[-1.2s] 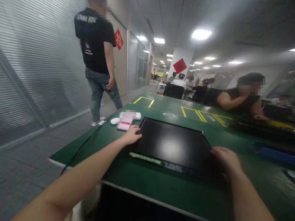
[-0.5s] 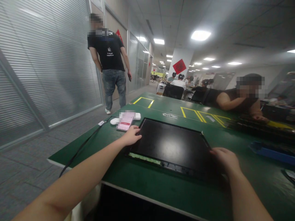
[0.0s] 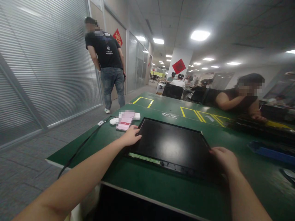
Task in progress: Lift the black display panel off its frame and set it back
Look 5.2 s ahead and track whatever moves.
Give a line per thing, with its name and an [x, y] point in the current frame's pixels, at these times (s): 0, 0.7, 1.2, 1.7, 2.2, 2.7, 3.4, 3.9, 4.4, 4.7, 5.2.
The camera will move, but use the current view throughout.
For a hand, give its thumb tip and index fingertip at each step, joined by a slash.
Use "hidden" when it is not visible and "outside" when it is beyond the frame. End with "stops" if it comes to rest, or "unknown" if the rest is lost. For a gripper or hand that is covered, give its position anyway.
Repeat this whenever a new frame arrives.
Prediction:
black display panel: [172, 145] [172, 145] [172, 145] [172, 145] [172, 145] [171, 141] stops
left hand: [141, 136]/[142, 132] [142, 153]/[150, 139] [140, 155]/[151, 143] [145, 147]/[149, 138] [138, 136]/[143, 132] [138, 131]/[144, 124] [144, 134]/[142, 125] [144, 131]/[143, 123] stops
right hand: [213, 150]/[211, 151] [208, 149]/[204, 145] unknown

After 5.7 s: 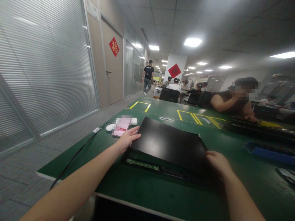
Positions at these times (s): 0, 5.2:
black display panel: [170, 144] [194, 136]
left hand: [141, 135]/[141, 127] [139, 129]/[141, 128]
right hand: [207, 156]/[204, 154] [230, 151]/[229, 147]

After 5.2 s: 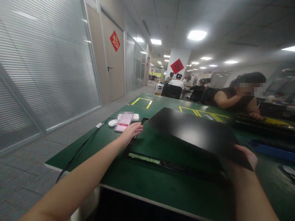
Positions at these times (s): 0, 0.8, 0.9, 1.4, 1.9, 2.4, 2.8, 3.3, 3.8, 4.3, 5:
black display panel: [196, 132] [172, 132] [172, 133] [171, 135] [171, 138] [171, 139] stops
left hand: [141, 124]/[142, 124] [136, 125]/[138, 119] [136, 126]/[139, 120] [137, 137]/[144, 124] [139, 141]/[144, 130] [141, 142]/[144, 131] [143, 137]/[142, 131] [143, 135]/[143, 129] [141, 136]/[142, 129] [142, 132]/[144, 128] [140, 133]/[142, 127]
right hand: [232, 147]/[232, 143] [213, 145]/[209, 140] [214, 145]/[212, 141] [213, 146]/[210, 142] [214, 145]/[212, 143] [212, 147]/[211, 145] [213, 148]/[210, 147] stops

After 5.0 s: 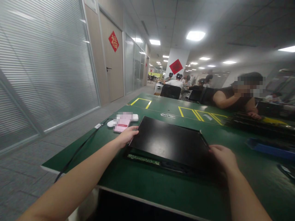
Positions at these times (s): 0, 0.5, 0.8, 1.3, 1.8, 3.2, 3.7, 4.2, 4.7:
left hand: [140, 133]/[141, 127] [141, 132]/[143, 127] [140, 134]/[143, 128] [144, 135]/[143, 128] [145, 133]/[145, 126] [142, 138]/[139, 133] [142, 138]/[139, 133] [142, 139]/[141, 132] [140, 155]/[147, 142]

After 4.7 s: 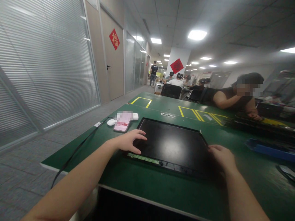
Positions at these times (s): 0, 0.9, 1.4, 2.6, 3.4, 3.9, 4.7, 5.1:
left hand: [140, 153]/[147, 141] [142, 150]/[148, 140] [137, 136]/[144, 134] [133, 136]/[141, 131] [138, 134]/[143, 124] [141, 132]/[141, 125] [143, 136]/[143, 126] [143, 132]/[143, 122]

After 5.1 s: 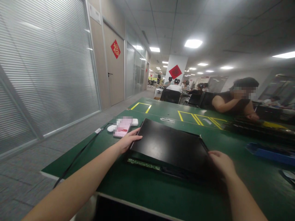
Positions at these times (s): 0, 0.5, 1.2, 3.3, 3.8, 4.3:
black display panel: [171, 145] [171, 145] [169, 144] [217, 137] [221, 143] [225, 147]
left hand: [143, 138]/[142, 128] [142, 138]/[143, 128] [143, 137]/[143, 128] [144, 148]/[146, 140] [144, 150]/[147, 142] [144, 150]/[146, 143]
right hand: [211, 155]/[208, 155] [210, 155]/[207, 154] [210, 155]/[206, 153] [242, 152]/[244, 149] unknown

